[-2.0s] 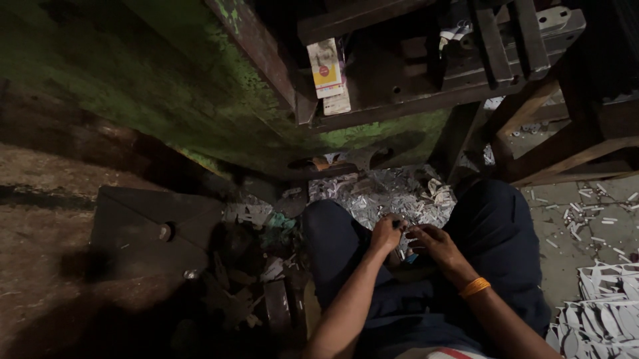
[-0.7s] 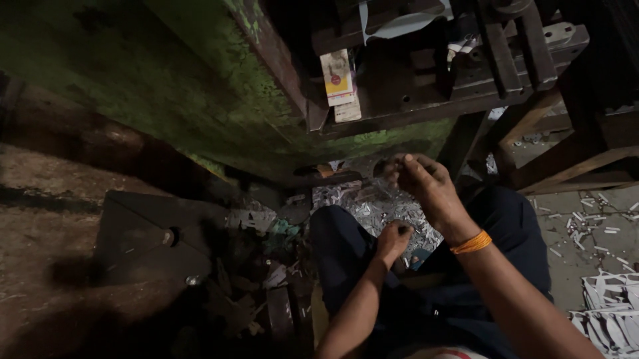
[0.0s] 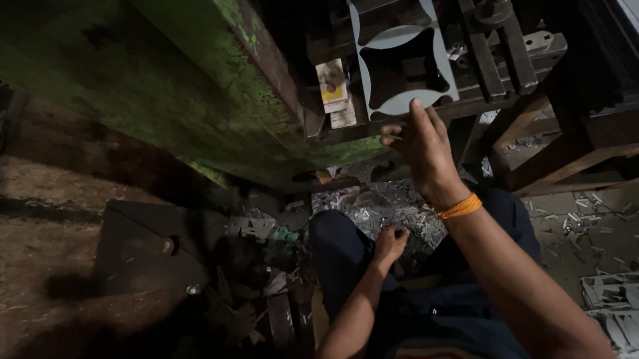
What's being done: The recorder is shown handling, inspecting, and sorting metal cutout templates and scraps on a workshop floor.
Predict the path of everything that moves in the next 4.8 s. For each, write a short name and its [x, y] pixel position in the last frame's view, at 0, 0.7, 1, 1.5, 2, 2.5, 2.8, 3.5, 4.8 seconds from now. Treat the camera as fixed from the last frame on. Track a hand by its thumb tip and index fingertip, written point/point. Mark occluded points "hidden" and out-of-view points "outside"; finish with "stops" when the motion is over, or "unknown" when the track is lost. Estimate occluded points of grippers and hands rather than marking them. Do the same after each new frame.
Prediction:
punched metal strip with leaf-shaped crosspieces: [397, 42] [363, 61] [377, 39] [461, 70] [447, 64] [421, 67] [419, 67] [429, 61] [420, 65]
right hand: [416, 102]/[409, 110] [369, 114]/[360, 120] [371, 102]/[360, 114] [442, 172]/[424, 181] [445, 184]/[426, 188] [429, 189]/[413, 201] [430, 187]/[412, 198] [433, 186]/[416, 201] [423, 185]/[406, 194]

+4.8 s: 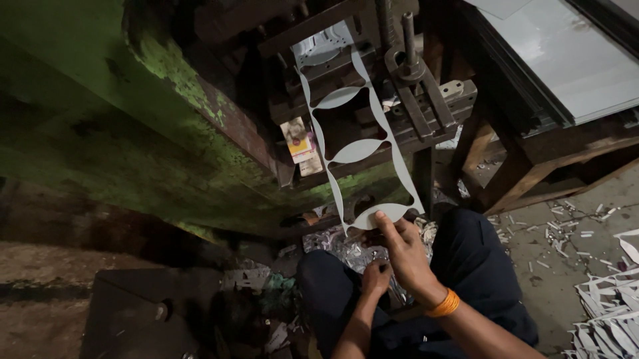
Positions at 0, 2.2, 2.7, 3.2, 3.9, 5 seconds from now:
punched metal strip with leaf-shaped crosspieces: [349, 124] hidden hidden hidden [370, 123] [384, 135]

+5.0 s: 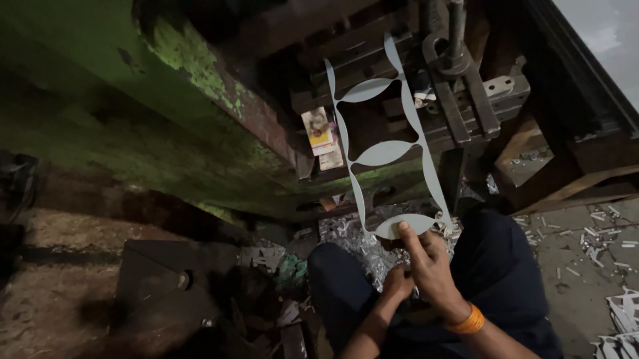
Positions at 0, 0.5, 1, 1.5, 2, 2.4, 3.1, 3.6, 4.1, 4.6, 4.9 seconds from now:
punched metal strip with leaf-shaped crosspieces: [377, 125] [395, 119] [406, 108] [400, 147] [395, 151] [395, 149] [390, 149] [390, 147] [400, 135] [419, 126] [449, 164]
left hand: [418, 272]/[413, 273] [350, 182]/[370, 180] [368, 111]/[371, 110] [374, 198]/[379, 195] [371, 204]/[376, 202] [370, 202]/[375, 200] [367, 203]/[372, 200] [367, 200]/[374, 199] [367, 180]/[376, 180] [374, 103]/[376, 100] [406, 169]/[409, 166]
right hand: [405, 228]/[394, 232] [418, 220]/[406, 227] [433, 219]/[424, 230] [444, 300]/[437, 308] [438, 304]/[422, 309] [438, 299]/[424, 304] [435, 298]/[421, 304] [436, 299]/[421, 304] [454, 302]/[443, 303] [458, 313]/[447, 304] outside/[519, 335]

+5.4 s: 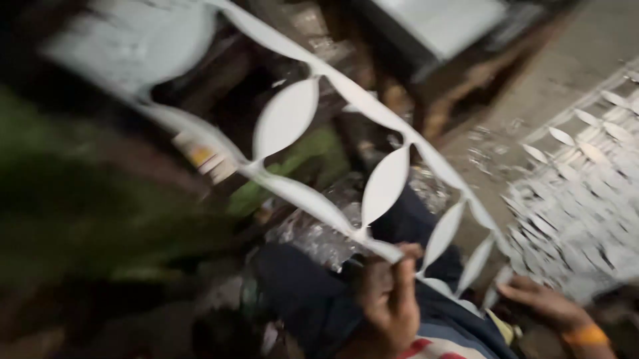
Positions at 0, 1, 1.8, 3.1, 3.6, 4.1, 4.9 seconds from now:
punched metal strip with leaf-shaped crosspieces: [334, 155] outside hidden hidden hidden hidden hidden
left hand: [406, 258]/[407, 249] [529, 219]/[522, 203] [342, 235]/[344, 229] [351, 242]/[349, 236] stops
right hand: [503, 286]/[498, 288] [511, 283]/[496, 284] [393, 201]/[390, 204] [366, 231]/[363, 237] stops

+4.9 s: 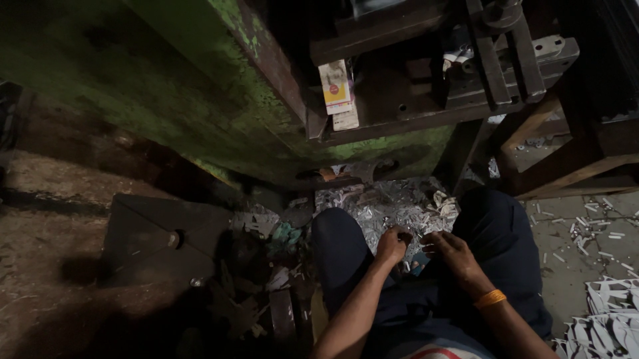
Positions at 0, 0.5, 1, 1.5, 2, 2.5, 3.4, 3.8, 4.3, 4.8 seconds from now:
punched metal strip with leaf-shaped crosspieces: hidden [396, 43] [396, 43] [396, 43] [396, 43] [393, 51] [408, 93] [407, 87] [407, 79] [408, 82]
right hand: [434, 235]/[424, 240] [423, 214]/[410, 218] [422, 220]/[412, 220] [428, 180]/[409, 169] [424, 122]/[411, 118] [412, 105]/[400, 117] [431, 184]/[416, 188] stops

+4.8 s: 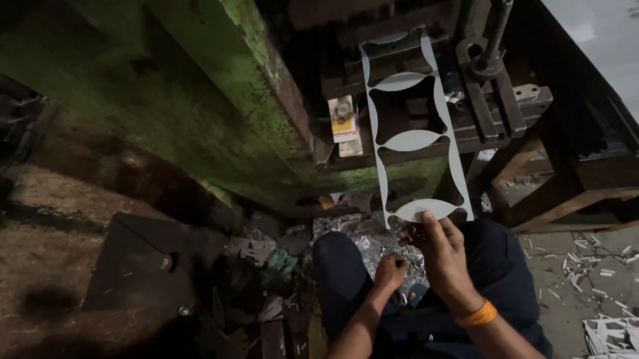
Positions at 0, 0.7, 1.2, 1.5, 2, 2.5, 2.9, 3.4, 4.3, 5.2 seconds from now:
punched metal strip with leaf-shaped crosspieces: [409, 122] [413, 125] [423, 145] [417, 153] [416, 154] [415, 153] [416, 148] [423, 140] [456, 167] outside
left hand: [410, 262]/[404, 259] [364, 141]/[376, 144] [394, 184]/[396, 185] [391, 215]/[393, 213] [392, 217]/[395, 216] [391, 216]/[394, 216] [390, 207]/[388, 204] [389, 131]/[390, 124] [461, 243]/[462, 231] outside
right hand: [429, 216]/[417, 219] [435, 219]/[419, 224] [451, 289]/[447, 274] [452, 326]/[446, 306] [450, 323]/[443, 307] [443, 311]/[433, 301] [449, 322]/[443, 298] [453, 312]/[445, 292] outside/[549, 347] outside

